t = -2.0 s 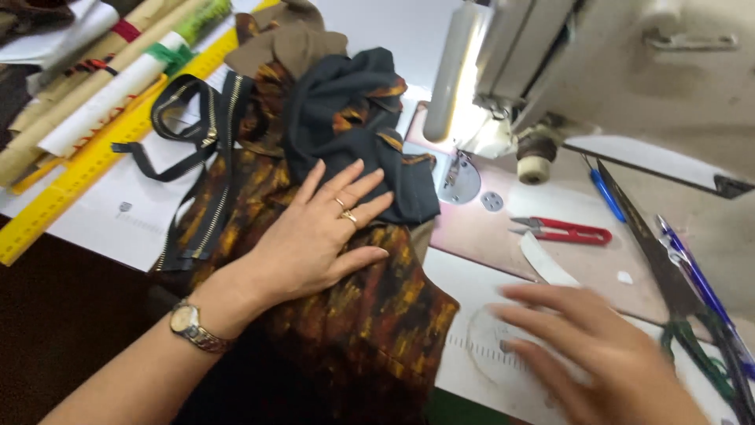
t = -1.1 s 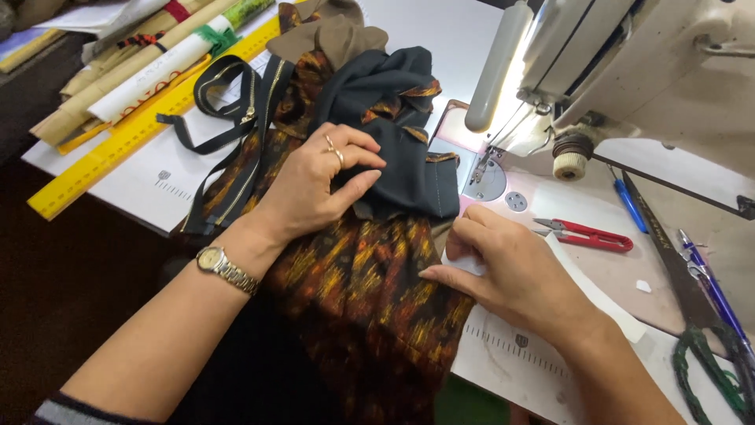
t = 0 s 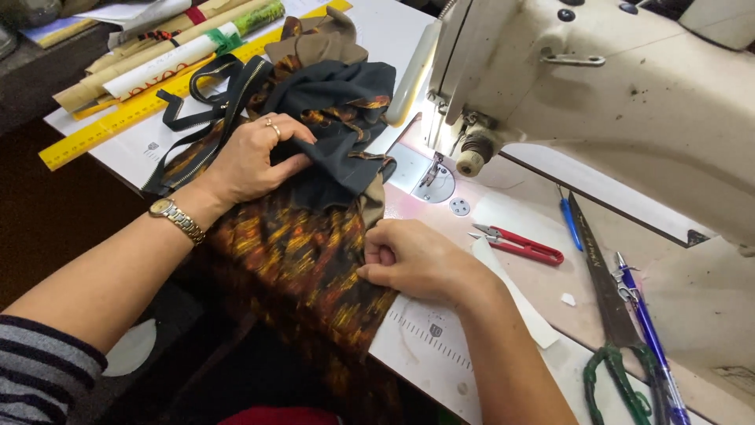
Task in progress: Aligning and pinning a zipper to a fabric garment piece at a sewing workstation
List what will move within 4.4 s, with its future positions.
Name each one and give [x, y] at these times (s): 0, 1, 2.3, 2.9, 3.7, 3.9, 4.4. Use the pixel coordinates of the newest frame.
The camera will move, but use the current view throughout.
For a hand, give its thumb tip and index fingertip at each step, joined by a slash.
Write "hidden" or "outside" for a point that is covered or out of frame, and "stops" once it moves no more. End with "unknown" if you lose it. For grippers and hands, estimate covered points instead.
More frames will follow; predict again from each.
orange and black patterned garment: [313, 218] [279, 170] [308, 172] [274, 159] [239, 127] [237, 130] [274, 167]
left hand: [313, 155]/[310, 146] [344, 27]/[303, 38] [360, 8]/[369, 13] [283, 112]/[293, 100] outside outside [379, 28]/[406, 21]
right hand: [368, 279]/[378, 277] [299, 273]/[308, 279] [447, 243]/[439, 265] [364, 255]/[357, 244] [202, 266]/[223, 238] [229, 260]/[243, 255] [262, 254]/[274, 212]

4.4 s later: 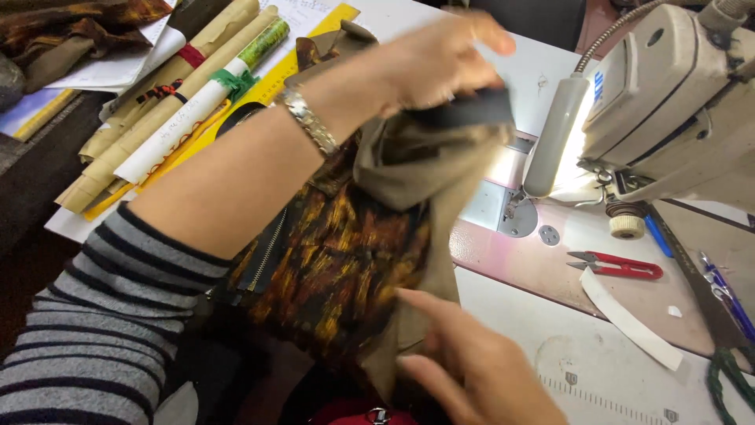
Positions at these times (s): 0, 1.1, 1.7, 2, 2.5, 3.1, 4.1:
orange and black patterned garment: [366, 236] [409, 260] [424, 270] [410, 261] [399, 245] [405, 248] [392, 220]
left hand: [490, 72]/[504, 55] [450, 37]/[431, 60] [411, 140]/[456, 81] [460, 136]/[451, 135] [465, 55]/[462, 46] [426, 182]/[439, 156] [409, 232]/[446, 126]
right hand: [412, 357]/[406, 303] [587, 286]/[576, 283] [589, 296]/[581, 280] [462, 300]/[453, 265] [475, 280]/[457, 270] [482, 225]/[485, 187] [466, 218]/[472, 181]

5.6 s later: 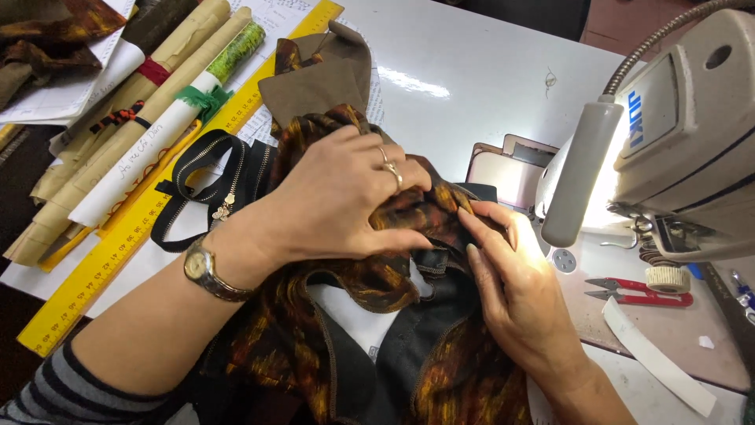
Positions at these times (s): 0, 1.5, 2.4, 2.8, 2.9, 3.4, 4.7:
left hand: [427, 232]/[422, 185] [384, 177]/[435, 159] [392, 177]/[436, 176] [405, 295]/[463, 153] [409, 303]/[468, 157] [392, 224]/[389, 197] [373, 185]/[386, 184]
right hand: [474, 250]/[463, 212] [438, 282]/[428, 262] [446, 270]/[430, 262] [420, 257]/[450, 294] [420, 251]/[423, 247] [481, 217]/[453, 189] [456, 235]/[454, 193]

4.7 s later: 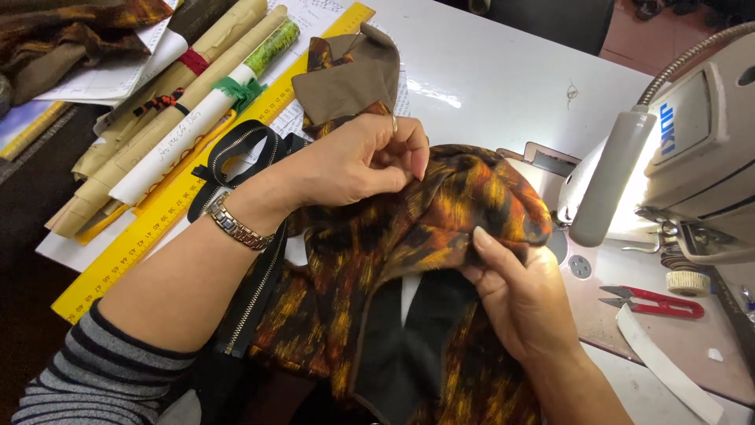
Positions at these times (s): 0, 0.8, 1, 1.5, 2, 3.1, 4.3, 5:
orange and black patterned garment: [407, 260] [408, 262] [415, 262] [393, 254] [373, 285] [414, 282] [448, 305] [474, 329]
black metal-toothed zipper: [248, 171] [248, 171] [248, 171] [248, 171] [248, 171] [248, 171] [301, 158] [477, 368]
left hand: [406, 179]/[419, 178] [407, 197]/[424, 188] [406, 204]/[423, 191] [406, 149]/[414, 145] [409, 168]/[419, 168] [195, 196]/[207, 207] [248, 88]/[254, 81] [514, 260]/[493, 259]
right hand: [483, 231]/[480, 192] [498, 220]/[484, 192] [484, 226]/[480, 191] [483, 229]/[474, 205] [417, 253]/[414, 250] [488, 266]/[504, 271] [488, 271]/[485, 257] [489, 267]/[472, 258]

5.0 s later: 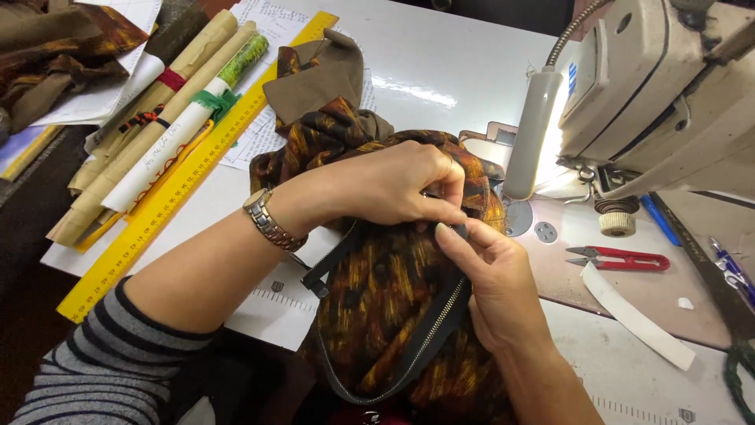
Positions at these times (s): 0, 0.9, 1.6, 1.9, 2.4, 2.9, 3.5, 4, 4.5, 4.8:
orange and black patterned garment: [395, 260] [384, 242] [384, 242] [384, 242] [384, 242] [384, 242] [384, 242] [384, 242] [385, 236] [382, 226]
black metal-toothed zipper: [436, 319] [434, 327] [428, 329] [422, 329] [422, 329] [424, 330] [429, 325] [422, 327] [435, 325] [431, 321]
left hand: [461, 218]/[445, 221] [381, 228]/[388, 240] [426, 216]/[438, 199] [424, 217]/[437, 202] [404, 192]/[416, 184] [413, 199]/[416, 201] [419, 202]/[417, 210] [418, 218]/[414, 193] [409, 176]/[404, 154] [406, 157]/[402, 154]
right hand: [444, 229]/[432, 225] [478, 208]/[431, 220] [437, 235]/[435, 236] [431, 235]/[424, 234] [446, 230]/[444, 242] [474, 286]/[477, 273] [639, 374]/[616, 343] [418, 219]/[420, 213] [457, 214]/[465, 220] [444, 208]/[444, 203]

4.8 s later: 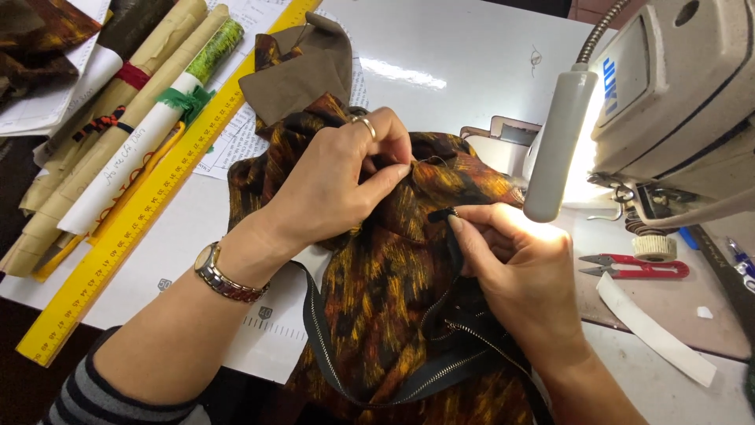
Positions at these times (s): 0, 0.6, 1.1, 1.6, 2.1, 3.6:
left hand: [408, 168]/[403, 165] [403, 192]/[447, 179] [401, 201]/[457, 177] [400, 210]/[462, 187] [403, 208]/[463, 186] [420, 212]/[435, 203]
right hand: [452, 225]/[451, 219] [433, 217]/[441, 222] [432, 216]/[436, 226] [434, 216]/[436, 225] [429, 216]/[432, 218] [426, 216]/[432, 217]

